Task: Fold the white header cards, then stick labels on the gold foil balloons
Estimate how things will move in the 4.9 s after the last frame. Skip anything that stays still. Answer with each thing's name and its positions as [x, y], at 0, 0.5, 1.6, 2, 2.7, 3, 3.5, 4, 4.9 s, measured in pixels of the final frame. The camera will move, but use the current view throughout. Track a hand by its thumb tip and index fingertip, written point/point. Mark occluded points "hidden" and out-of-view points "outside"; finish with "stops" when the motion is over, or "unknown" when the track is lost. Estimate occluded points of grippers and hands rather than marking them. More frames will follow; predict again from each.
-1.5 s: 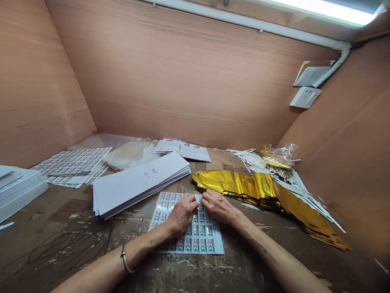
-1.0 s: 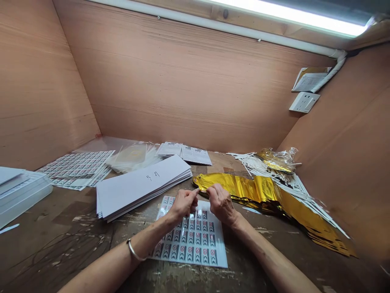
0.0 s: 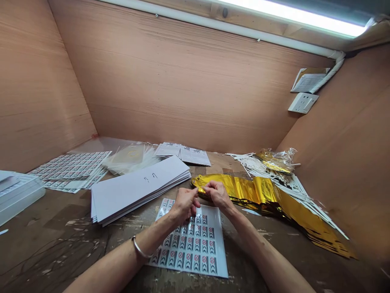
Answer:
sheet of CE labels: [190, 239] [190, 239] [190, 239] [190, 239] [190, 239] [190, 239] [190, 239] [190, 239] [183, 225]
gold foil balloon: [238, 187] [238, 187] [236, 185] [238, 185] [237, 185] [238, 186] [240, 187] [283, 185] [301, 213]
small CE label: [202, 189] [203, 177] hidden hidden hidden hidden hidden hidden hidden
left hand: [199, 186]/[199, 197] [195, 192]/[195, 198] [194, 179]/[191, 182] [201, 189]/[202, 193] [191, 180]/[192, 180] [194, 176]/[195, 175] [203, 171]/[199, 179] [201, 184]/[201, 182] [203, 215]/[208, 218]
right hand: [205, 187]/[205, 192] [206, 180]/[204, 178] [197, 186]/[203, 183] [201, 189]/[203, 181] [199, 190]/[202, 188] [200, 188]/[201, 189] [205, 179]/[211, 187] [307, 189]/[317, 201] [206, 218]/[204, 220]

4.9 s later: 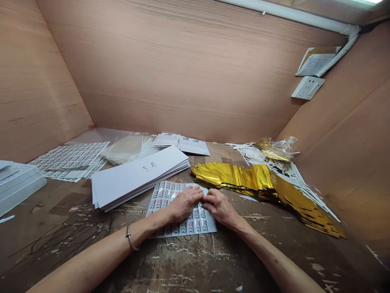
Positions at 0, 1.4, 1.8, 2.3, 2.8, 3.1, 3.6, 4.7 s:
gold foil balloon: [233, 175] [233, 175] [233, 175] [234, 173] [234, 174] [235, 175] [237, 175] [292, 181]
small CE label: [202, 201] [204, 169] [199, 166] [199, 168] hidden hidden hidden hidden
left hand: [201, 201]/[205, 204] [198, 201]/[205, 202] [199, 201]/[206, 201] [198, 200]/[205, 201] [194, 170]/[192, 173] [195, 166]/[194, 171] [200, 162]/[196, 173] [196, 166]/[195, 171]
right hand: [204, 204]/[202, 206] [204, 169]/[207, 168] [200, 167]/[201, 166] [201, 169]/[199, 170] [197, 179]/[198, 179] [200, 174]/[198, 177] [200, 169]/[203, 173] [307, 175]/[312, 179]

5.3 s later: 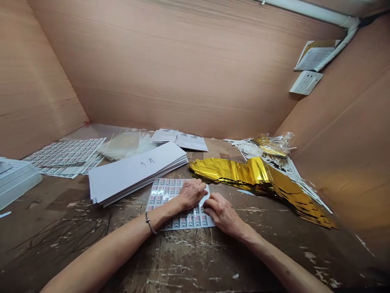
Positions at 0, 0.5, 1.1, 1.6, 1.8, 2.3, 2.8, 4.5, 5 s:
gold foil balloon: [229, 169] [229, 169] [229, 169] [229, 169] [229, 169] [231, 166] [231, 167] hidden [291, 190]
small CE label: [203, 209] [201, 202] [207, 174] [199, 163] [198, 162] [197, 163] hidden hidden hidden
left hand: [206, 192]/[201, 192] [204, 190]/[200, 191] [205, 191]/[200, 191] [204, 191]/[201, 191] [205, 191]/[200, 191] [204, 191]/[200, 192] [195, 172]/[194, 176] [198, 176]/[196, 176] [204, 194]/[200, 192]
right hand: [206, 209]/[205, 210] [205, 203]/[204, 206] [208, 174]/[211, 173] [198, 164]/[200, 162] [199, 164]/[199, 163] [199, 165]/[198, 165] [199, 165]/[197, 166] unknown

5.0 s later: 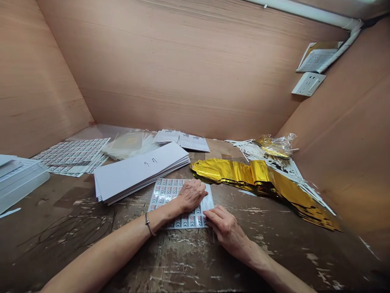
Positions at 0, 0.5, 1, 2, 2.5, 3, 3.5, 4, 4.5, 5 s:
small CE label: [205, 220] [205, 214] [210, 187] [199, 166] [199, 170] [201, 163] [199, 166] hidden hidden hidden
left hand: [206, 194]/[201, 192] [206, 193]/[201, 192] [206, 192]/[201, 192] [201, 172]/[202, 174] [199, 173]/[198, 175] [189, 171]/[190, 174] [189, 171]/[191, 174] [192, 168]/[191, 168] [190, 168]/[191, 167] [193, 161]/[193, 163]
right hand: [209, 221]/[201, 217] [212, 217]/[205, 220] [213, 188]/[214, 186] [202, 166]/[202, 162] [199, 168]/[201, 170] [202, 163]/[203, 162] [202, 165]/[202, 167] [198, 168]/[201, 168] [195, 169]/[199, 161] [197, 173]/[197, 171]

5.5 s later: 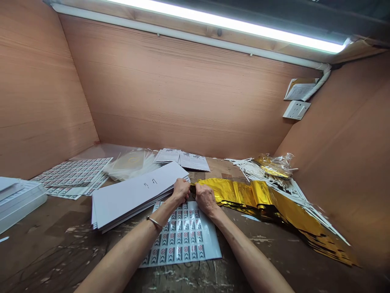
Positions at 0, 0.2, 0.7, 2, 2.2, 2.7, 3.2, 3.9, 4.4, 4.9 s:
gold foil balloon: [235, 192] [235, 192] [236, 192] [295, 211] [296, 217] stops
left hand: [191, 186]/[192, 187] [193, 184]/[191, 187] [198, 175]/[197, 186] [199, 231]/[198, 227] [199, 232]/[202, 215] [200, 240]/[200, 213] [200, 240]/[200, 213] [200, 240]/[200, 214] [200, 241]/[201, 212] [201, 212]/[200, 208]
right hand: [199, 190]/[196, 190] [200, 184]/[199, 186] [201, 183]/[201, 184] [313, 205]/[315, 208] [250, 215]/[247, 213] [203, 213]/[203, 220] [201, 211]/[199, 210] [203, 209]/[199, 207] [203, 212]/[197, 211] [203, 207]/[202, 203]

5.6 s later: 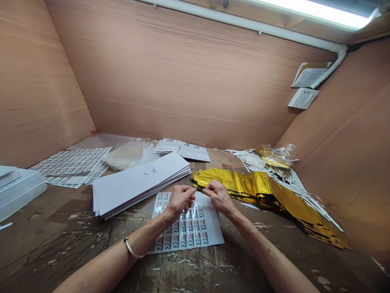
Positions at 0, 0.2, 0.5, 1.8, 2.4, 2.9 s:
small CE label: [200, 191] [207, 178] [196, 186] [203, 174] hidden hidden
left hand: [196, 189]/[196, 195] [191, 184]/[191, 187] [197, 187]/[197, 189] [193, 179]/[194, 184] [199, 189]/[205, 186] [199, 191]/[202, 190]
right hand: [206, 189]/[207, 194] [208, 178]/[209, 181] [196, 186]/[196, 188] [205, 173]/[204, 174] [207, 175]/[205, 175] [206, 175]/[209, 171]

